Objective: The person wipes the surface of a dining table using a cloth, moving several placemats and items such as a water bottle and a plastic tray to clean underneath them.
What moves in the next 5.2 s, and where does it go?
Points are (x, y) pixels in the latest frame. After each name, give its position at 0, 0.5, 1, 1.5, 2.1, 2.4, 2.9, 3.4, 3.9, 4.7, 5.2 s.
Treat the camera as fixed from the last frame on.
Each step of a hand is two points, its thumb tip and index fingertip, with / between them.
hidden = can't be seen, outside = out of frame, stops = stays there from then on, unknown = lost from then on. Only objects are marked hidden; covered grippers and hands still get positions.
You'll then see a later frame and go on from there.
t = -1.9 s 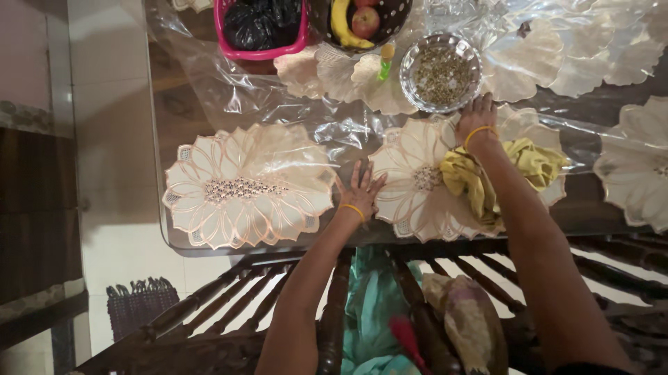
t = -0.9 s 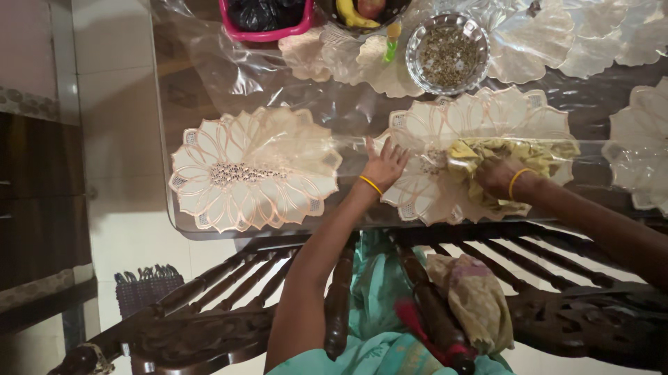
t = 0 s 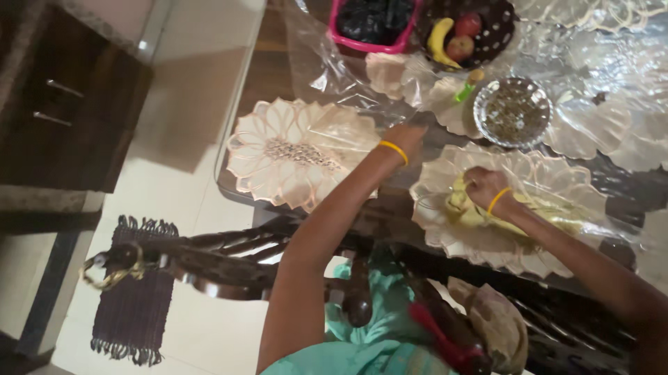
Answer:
yellow cloth: (499, 214) (469, 195) (459, 195) (413, 192) (345, 185) (335, 189) (287, 179) (332, 204) (314, 206) (286, 202) (296, 193)
beige and purple patterned cloth: (491, 321) hidden hidden hidden hidden hidden hidden (500, 340) (441, 311) (356, 344) outside
clear plastic table cover: (480, 125) (461, 119) stops
left hand: (419, 140)/(420, 136) (296, 150)/(301, 138) (250, 184)/(247, 174) (252, 169)/(254, 164) (254, 176)/(251, 163) (261, 180)/(257, 156) (266, 198)/(251, 136) (287, 229)/(306, 197) (282, 207)/(303, 189) (260, 187)/(265, 182) (270, 176)/(276, 164)
right hand: (472, 183)/(466, 177) (407, 190)/(405, 171) (405, 191)/(406, 166) (350, 200)/(349, 180) (322, 191)/(316, 169) (319, 173)/(322, 169) (304, 199)/(311, 188) (512, 332)/(496, 295) (496, 279)/(497, 264) (350, 278)/(348, 270) (378, 356)/(380, 343)

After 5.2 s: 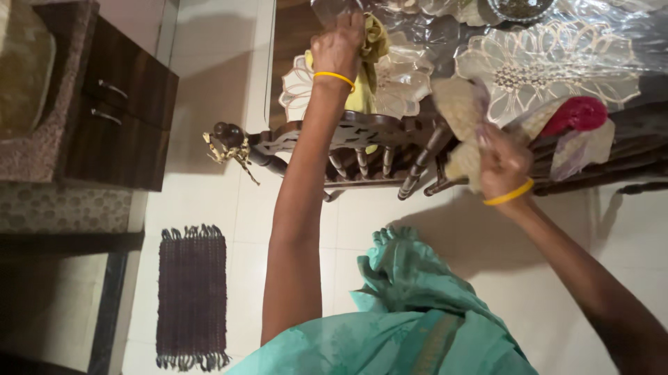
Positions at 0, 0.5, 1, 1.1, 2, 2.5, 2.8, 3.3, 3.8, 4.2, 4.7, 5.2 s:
yellow cloth: (365, 60) (382, 23) (631, 63) outside (548, 117) outside outside outside (571, 150) stops
beige and purple patterned cloth: (485, 135) outside (633, 140) (645, 132) (645, 118) (623, 172) outside outside outside outside outside outside
left hand: (345, 39)/(352, 19) (364, 5)/outside unknown
right hand: (485, 136)/(485, 119) outside (655, 112)/(644, 97) (644, 108)/(651, 100) outside outside outside outside outside outside outside outside

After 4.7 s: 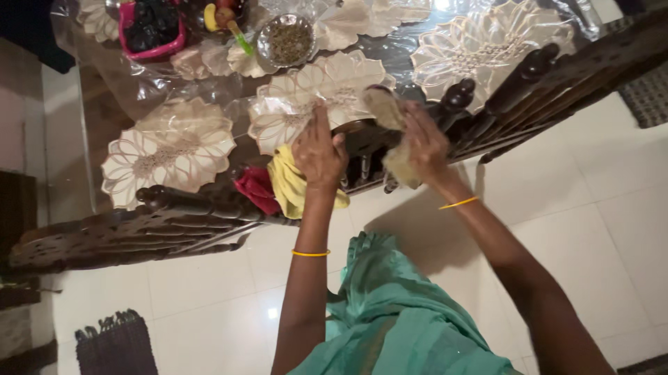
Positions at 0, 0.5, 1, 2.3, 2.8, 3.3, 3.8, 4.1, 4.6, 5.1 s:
beige and purple patterned cloth: (397, 141) (412, 152) (412, 158) (364, 149) (207, 166) (49, 246) (63, 236) (50, 239) outside outside
left hand: (338, 129)/(320, 102) (339, 127)/(328, 106) (336, 128)/(321, 105) (362, 181)/(342, 148) (156, 256)/(154, 237) outside outside outside outside (30, 180)/(36, 165)
right hand: (404, 125)/(400, 111) (407, 109)/(401, 98) (403, 107)/(397, 95) (372, 97)/(365, 98) (199, 126)/(201, 122) outside (13, 234)/(29, 235) (2, 222)/(31, 218) outside outside

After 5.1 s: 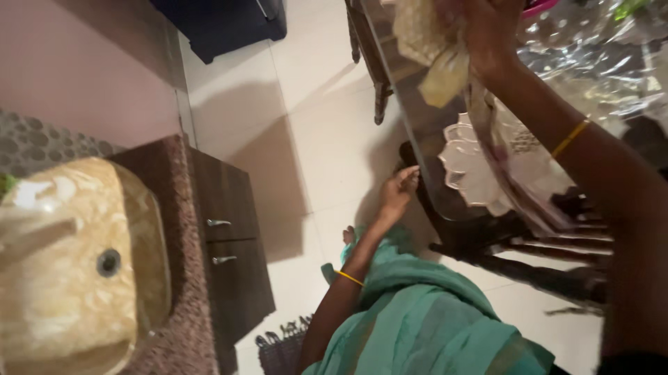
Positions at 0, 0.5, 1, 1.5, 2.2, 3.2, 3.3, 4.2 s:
beige and purple patterned cloth: (454, 73) (409, 97) (388, 85) (391, 58) (440, 87) (463, 97) (463, 86) (478, 122)
clear plastic table cover: (584, 73) (584, 73) (584, 73) outside (470, 0) (504, 41) (500, 39) (452, 51)
left hand: (411, 184)/(416, 166) (378, 140)/(380, 135) (375, 74)/(377, 72) (391, 16)/outside (438, 38)/(465, 16) (496, 64)/(507, 61) (490, 68)/(500, 67) (422, 68)/(425, 64)
right hand: outside (409, 117)/(421, 101) (405, 80)/(413, 62) (369, 30)/(378, 6) (489, 72)/(496, 89) (512, 80)/(538, 85) (515, 67)/(552, 63) (513, 130)/(531, 146)

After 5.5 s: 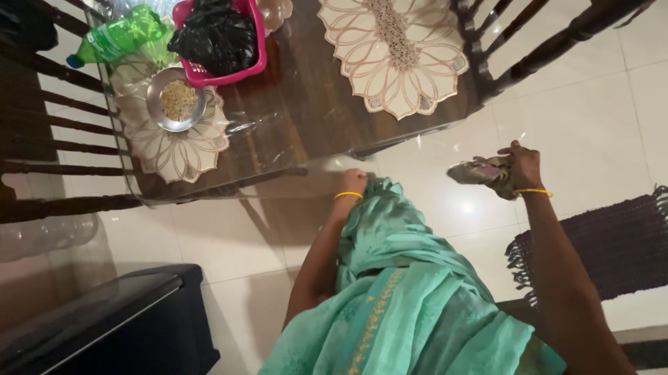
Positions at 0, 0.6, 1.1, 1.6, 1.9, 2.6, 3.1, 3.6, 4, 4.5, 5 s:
beige and purple patterned cloth: (485, 174) (483, 180) (426, 186) (366, 195) (343, 192) (307, 186) (305, 176) (335, 130) (308, 147) (298, 147) (318, 104)
clear plastic table cover: (297, 109) (300, 122) (305, 110) (294, 98) (290, 97) (279, 96) (287, 89) stops
left hand: (368, 173)/(366, 175) (325, 172)/(332, 162) (242, 140)/(247, 125) (192, 120)/(199, 108) (177, 110)/(186, 100) (298, 149)/(294, 119) (295, 156)/(287, 123) (293, 156)/(289, 127) (290, 156)/(287, 126) (286, 146)/(280, 121) (279, 146)/(277, 120)
right hand: (508, 147)/(498, 152) (517, 144)/(502, 154) (433, 159)/(428, 167) (372, 163)/(368, 179) (350, 162)/(346, 177) (315, 161)/(312, 175) (314, 153)/(321, 156) (332, 103)/(336, 85) (313, 152)/(313, 136) (299, 154)/(294, 139) (302, 93)/(306, 68)

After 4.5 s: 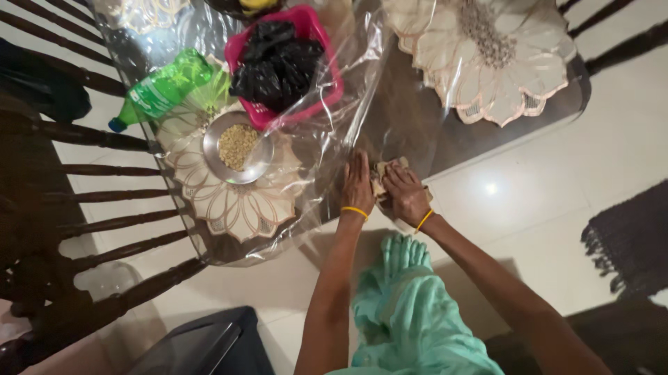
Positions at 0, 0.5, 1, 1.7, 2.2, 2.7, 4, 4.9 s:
beige and purple patterned cloth: (391, 179) (406, 125) (410, 130) (437, 154) (413, 158) (402, 176) (443, 232) (379, 152)
left hand: (372, 179)/(363, 152) (364, 180)/(360, 152) (373, 182)/(360, 155) (380, 185)/(365, 155) (381, 186)/(366, 154) (387, 189)/(373, 154) (407, 194)/(412, 171) (358, 158)/(362, 159)
right hand: (394, 187)/(386, 171) (384, 116)/(386, 88) (398, 87)/(390, 66) (426, 123)/(419, 107) (409, 169)/(409, 125) (411, 171)/(405, 150) (459, 236)/(460, 216) (379, 147)/(378, 127)

